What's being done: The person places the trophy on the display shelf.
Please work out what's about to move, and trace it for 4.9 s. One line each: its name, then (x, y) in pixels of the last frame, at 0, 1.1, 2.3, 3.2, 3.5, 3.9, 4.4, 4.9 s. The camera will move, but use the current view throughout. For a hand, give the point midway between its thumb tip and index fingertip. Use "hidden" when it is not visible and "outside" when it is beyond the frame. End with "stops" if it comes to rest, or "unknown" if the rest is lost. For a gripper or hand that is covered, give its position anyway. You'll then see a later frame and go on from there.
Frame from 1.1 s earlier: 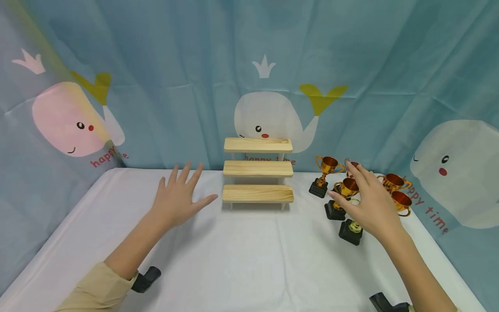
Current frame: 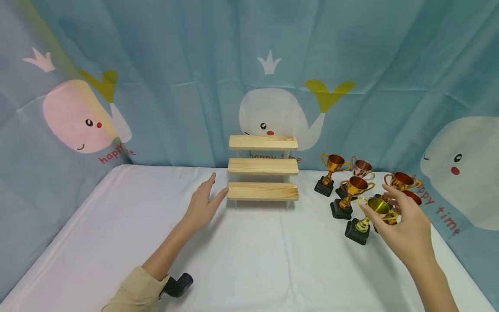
yellow-gold trophy with black base: (366, 219) (366, 219) (365, 218) (346, 203) (339, 196) (328, 188) (319, 177) (308, 163)
left hand: (214, 181) (222, 189) (223, 193) stops
right hand: (371, 197) (370, 208) (367, 207) (347, 191) (340, 184) (328, 176) (317, 162) (304, 146)

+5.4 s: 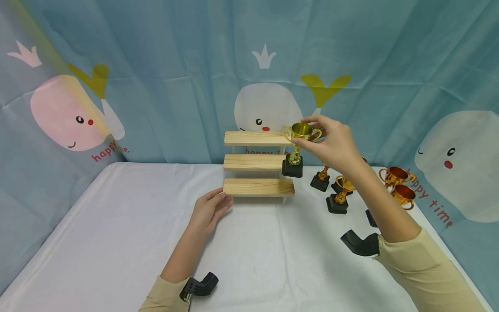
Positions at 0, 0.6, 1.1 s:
yellow-gold trophy with black base: (297, 149) (286, 137) (279, 132)
right hand: (293, 130) (282, 117) (275, 111)

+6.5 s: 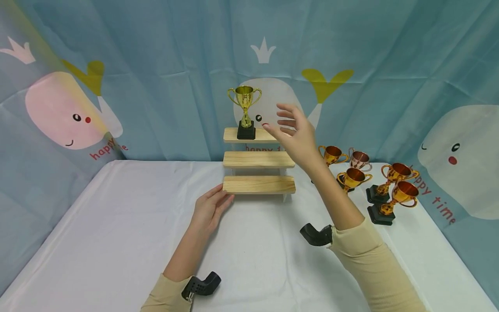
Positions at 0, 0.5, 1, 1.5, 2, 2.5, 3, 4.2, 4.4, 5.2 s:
right hand: (266, 115) (280, 128) (294, 139) (308, 150) (328, 154) (344, 158) (353, 160) (349, 169) stops

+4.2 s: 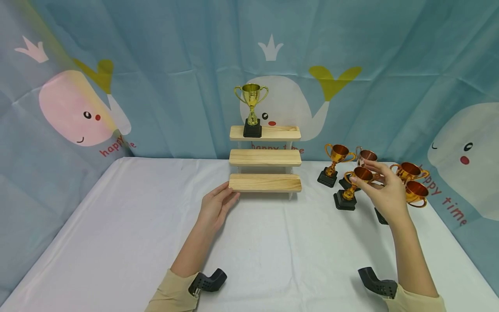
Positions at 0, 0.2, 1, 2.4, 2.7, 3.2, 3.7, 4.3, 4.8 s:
orange-bronze trophy with black base: (353, 188) (353, 188) (353, 188) (346, 185) (344, 184) (341, 182) (339, 178) (337, 168) (332, 157)
right hand: (357, 168) (356, 170) (357, 172) (352, 168) (350, 168) (346, 166) (344, 161) (341, 149) (335, 137)

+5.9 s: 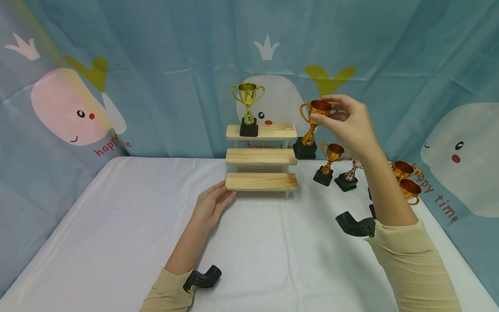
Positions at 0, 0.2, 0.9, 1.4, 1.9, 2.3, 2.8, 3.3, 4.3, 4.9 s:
orange-bronze trophy with black base: (313, 129) (309, 124) (296, 114) (288, 111) (285, 110) stops
right hand: (312, 104) (309, 99) (296, 89) (287, 86) (281, 85) (279, 85) (278, 85) (279, 85) (298, 94) (307, 110)

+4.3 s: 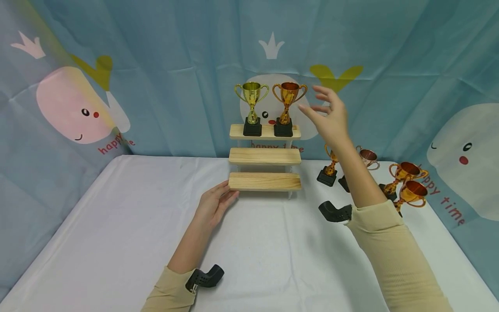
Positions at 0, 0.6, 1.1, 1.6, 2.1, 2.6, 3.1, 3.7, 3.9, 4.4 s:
right hand: (303, 93) (312, 110) (322, 127) (327, 139) (336, 147) (340, 151) (340, 152) (335, 149) stops

